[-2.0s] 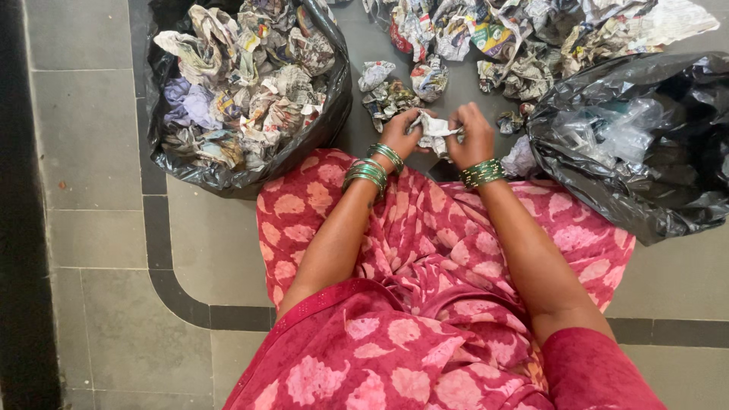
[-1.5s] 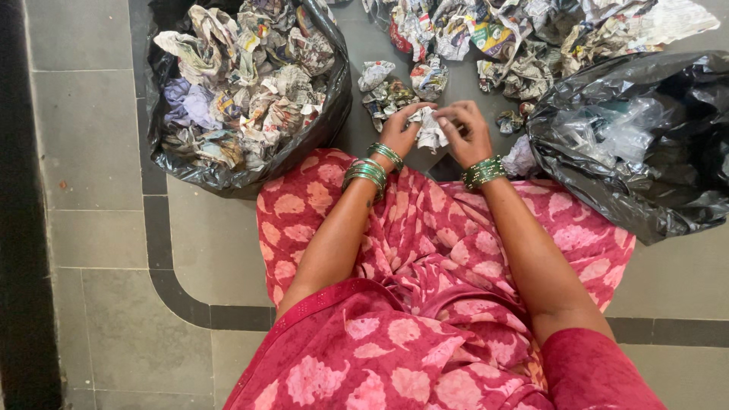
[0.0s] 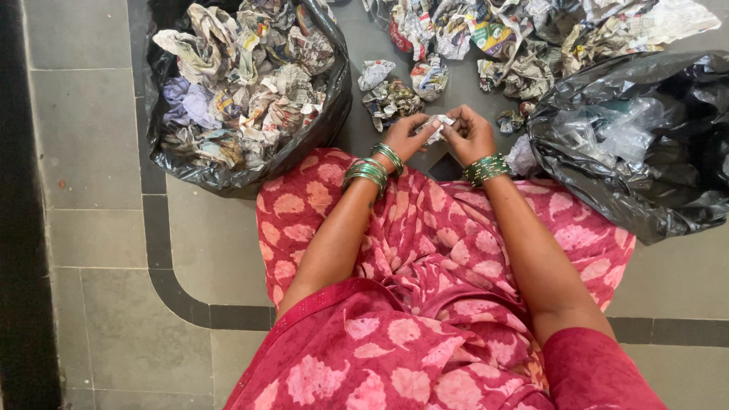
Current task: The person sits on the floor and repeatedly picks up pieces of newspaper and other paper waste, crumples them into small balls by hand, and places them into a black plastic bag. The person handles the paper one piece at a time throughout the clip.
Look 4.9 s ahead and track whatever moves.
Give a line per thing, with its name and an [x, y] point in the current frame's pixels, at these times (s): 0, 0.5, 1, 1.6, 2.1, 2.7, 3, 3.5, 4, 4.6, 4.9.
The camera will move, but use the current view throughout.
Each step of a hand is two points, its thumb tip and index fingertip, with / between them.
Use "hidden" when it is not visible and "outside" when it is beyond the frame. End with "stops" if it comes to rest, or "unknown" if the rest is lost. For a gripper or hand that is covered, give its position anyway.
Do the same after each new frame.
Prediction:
small white crumpled paper scrap: [437, 126] [427, 125] [435, 124] [433, 122] [432, 122] [439, 124] [435, 122] [439, 131] [391, 104] hidden hidden
left hand: [436, 125]/[434, 122] [427, 121]/[422, 111] [434, 122]/[432, 119] [433, 116]/[425, 117] [437, 118]/[429, 120] [434, 119]/[435, 116] [431, 117]/[433, 109] [440, 121]/[436, 116] [383, 106]/[383, 91] [256, 103]/[240, 74] [287, 91]/[272, 60]
right hand: [442, 127]/[448, 121] [425, 143]/[429, 109] [443, 122]/[439, 111] [435, 131]/[437, 120] [432, 128]/[436, 117] [442, 121]/[451, 126] [436, 129]/[440, 111] [446, 126]/[443, 121] [395, 102]/[397, 92] [300, 126]/[274, 110] [364, 106]/[345, 93]

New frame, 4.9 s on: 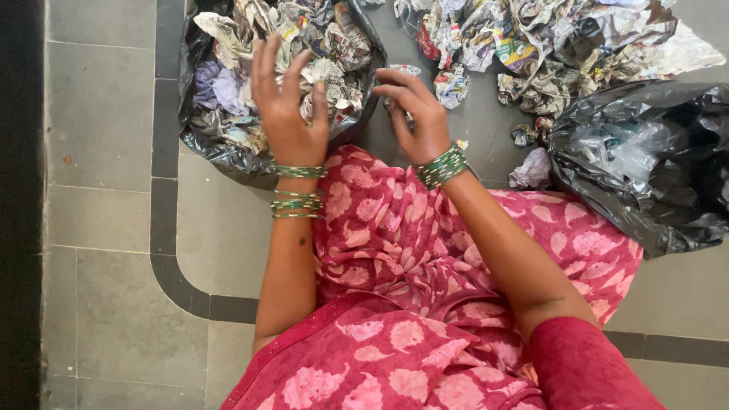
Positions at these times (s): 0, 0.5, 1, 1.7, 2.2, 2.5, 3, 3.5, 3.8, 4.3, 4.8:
crumpled newspaper sheet with colourful print: [413, 101] [413, 100] [440, 111] [456, 130] [460, 136] [458, 136] [448, 134] [455, 142] [451, 131] [452, 140] [454, 157]
left hand: [321, 85]/[312, 52] [424, 127]/[419, 102] [429, 116]/[425, 103] [452, 131]/[441, 106] [462, 134]/[448, 120] [459, 135]/[448, 112] [426, 116]/[423, 103] [452, 122]/[437, 123] [424, 99]/[413, 97] [437, 111]/[434, 101] [452, 125]/[450, 104]
right hand: [395, 106]/[379, 91] [435, 134]/[428, 116] [450, 134]/[450, 123] [464, 143]/[477, 123] [448, 149]/[468, 125] [462, 135]/[472, 136] [517, 110]/[517, 112] [455, 141]/[476, 102] [501, 120]/[514, 99] [452, 149]/[472, 107] [474, 126]/[467, 138]

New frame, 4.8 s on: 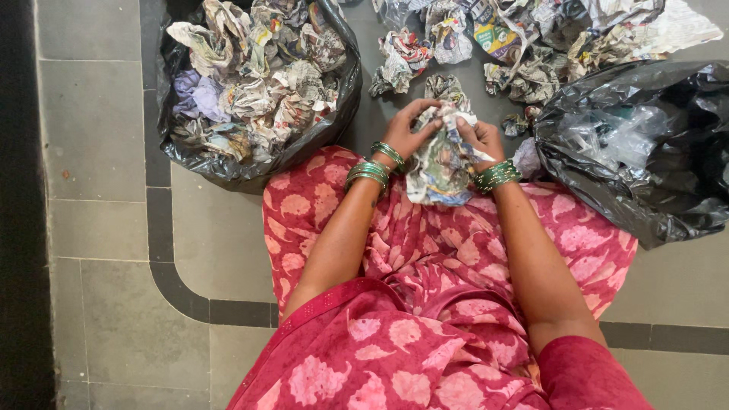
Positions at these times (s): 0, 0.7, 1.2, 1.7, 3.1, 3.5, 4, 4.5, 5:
crumpled newspaper sheet with colourful print: [442, 154] [439, 140] [453, 123] [437, 124] [437, 121] [438, 126] [438, 121] [426, 106] [440, 120]
left hand: [438, 122]/[435, 100] [423, 102]/[419, 92] [441, 131]/[433, 109] [432, 117]/[426, 100] [434, 128]/[428, 104] [426, 116]/[422, 98] [417, 114]/[420, 84] [403, 109]/[400, 74] [440, 127]/[427, 101]
right hand: [461, 121]/[456, 134] [451, 129]/[457, 108] [485, 111]/[504, 87] [439, 147]/[448, 113] [458, 134]/[473, 89] [450, 138]/[456, 111] [464, 123]/[472, 109] [471, 124]/[485, 110] [445, 136]/[437, 122]

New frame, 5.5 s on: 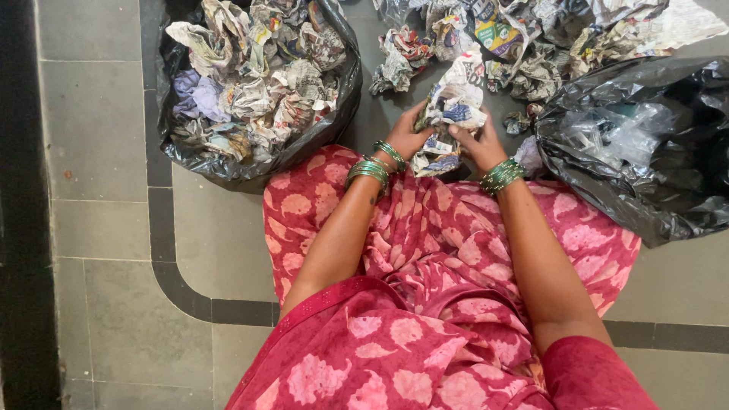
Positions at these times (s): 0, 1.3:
crumpled newspaper sheet with colourful print: [451, 112] [432, 130]
right hand: [453, 129]/[467, 103] [424, 161]/[428, 124]

